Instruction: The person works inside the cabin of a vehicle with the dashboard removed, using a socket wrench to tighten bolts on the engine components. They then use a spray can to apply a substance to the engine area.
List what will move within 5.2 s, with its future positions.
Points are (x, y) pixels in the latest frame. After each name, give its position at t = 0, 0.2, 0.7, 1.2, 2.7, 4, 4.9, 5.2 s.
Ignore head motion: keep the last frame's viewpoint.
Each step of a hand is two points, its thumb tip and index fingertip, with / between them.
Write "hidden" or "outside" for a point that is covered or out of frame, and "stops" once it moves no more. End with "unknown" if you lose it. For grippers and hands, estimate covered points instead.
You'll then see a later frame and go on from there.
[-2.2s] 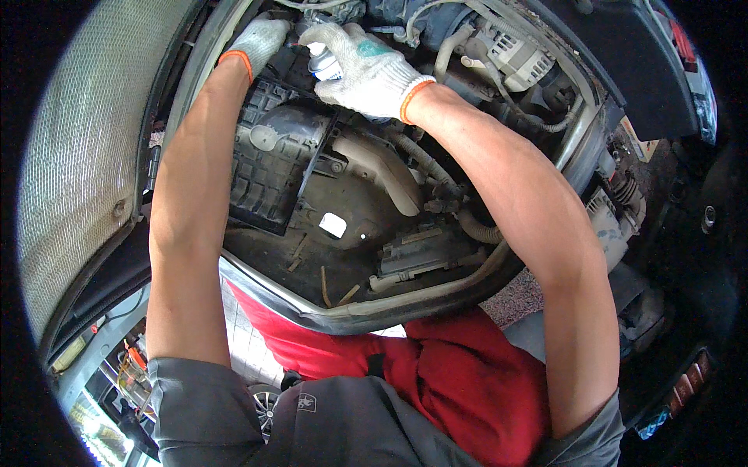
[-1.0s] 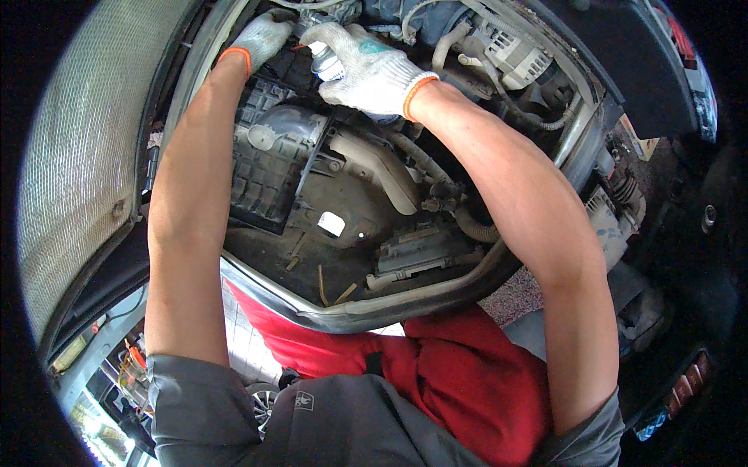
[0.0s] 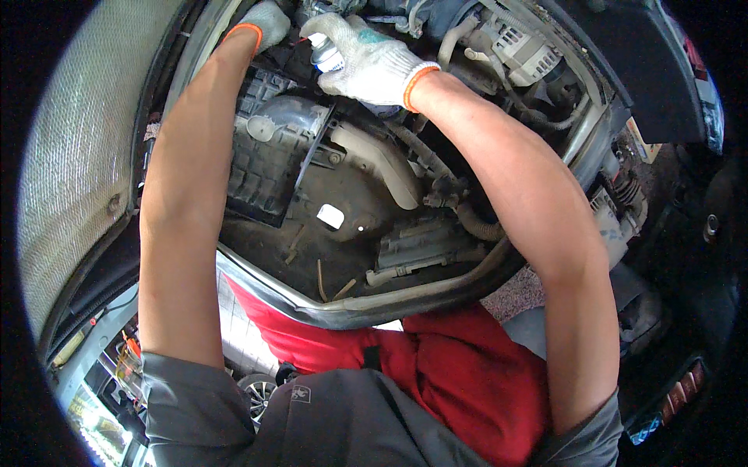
blue and white spray can with red straw: (337, 63) (340, 61) (340, 62) (344, 66) (345, 79) (328, 66) (593, 183) (625, 241)
left hand: (272, 22)/(280, 19) (287, 19)/(286, 19) (283, 21)/(281, 24) (292, 22)/(288, 24) (296, 7)/(291, 1) (284, 17)/(281, 20) outside (301, 3)/(305, 3)
right hand: (326, 78)/(310, 32) (331, 78)/(314, 30) (329, 79)/(310, 31) (336, 81)/(314, 33) (350, 74)/(311, 54) (318, 86)/(299, 15) (607, 205)/(669, 120) (644, 259)/(690, 203)

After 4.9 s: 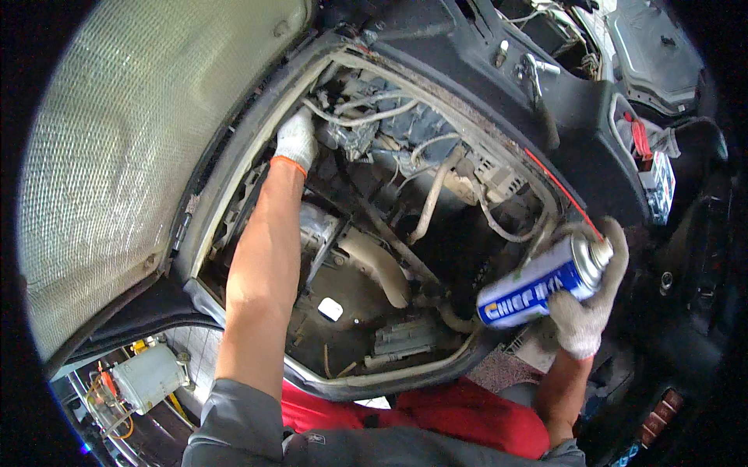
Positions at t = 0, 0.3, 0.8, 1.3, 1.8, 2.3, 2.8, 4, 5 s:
blue and white spray can with red straw: (540, 284) (574, 318) (549, 347) (534, 349) (547, 361) (451, 214) (363, 172) (357, 191) (475, 233)
left hand: (307, 102)/(314, 96) (316, 108)/(318, 107) (310, 97)/(309, 104) (297, 92)/(319, 90) (305, 92)/(325, 87) (302, 108)/(308, 107) (310, 121)/(310, 121) (296, 112)/(284, 112) (295, 97)/(303, 97)
right hand: (550, 298)/(607, 218) (587, 329)/(637, 271) (566, 338)/(595, 311) (548, 341)/(573, 319) (563, 362)/(590, 323) (432, 240)/(448, 144) (346, 179)/(351, 133) (340, 203)/(334, 158) (457, 255)/(494, 182)

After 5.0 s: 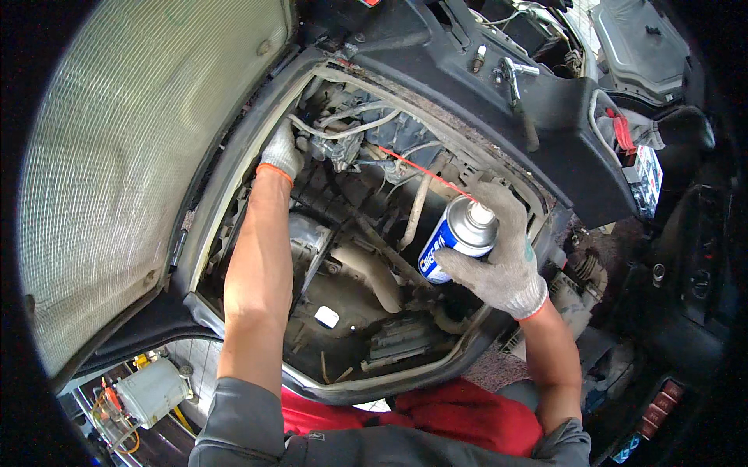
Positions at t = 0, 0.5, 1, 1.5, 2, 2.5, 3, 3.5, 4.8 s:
blue and white spray can with red straw: (458, 238) (492, 254) (538, 279) (549, 285) (552, 289) (554, 301) (560, 307) (574, 339) (538, 358)
left hand: (286, 111)/(294, 111) (299, 109)/(305, 113) (303, 106)/(304, 109) (291, 113)/(302, 112) (293, 106)/(309, 103) (296, 103)/(299, 104) (331, 104)/(329, 99) (334, 107)/(330, 101) (346, 103)/(345, 94)
right hand: (443, 260)/(474, 188) (481, 281)/(532, 209) (539, 301)/(612, 249) (550, 308)/(626, 258) (556, 314)/(633, 264) (570, 323)/(633, 271) (580, 328)/(633, 279) (589, 348)/(633, 315) (553, 355)/(582, 350)

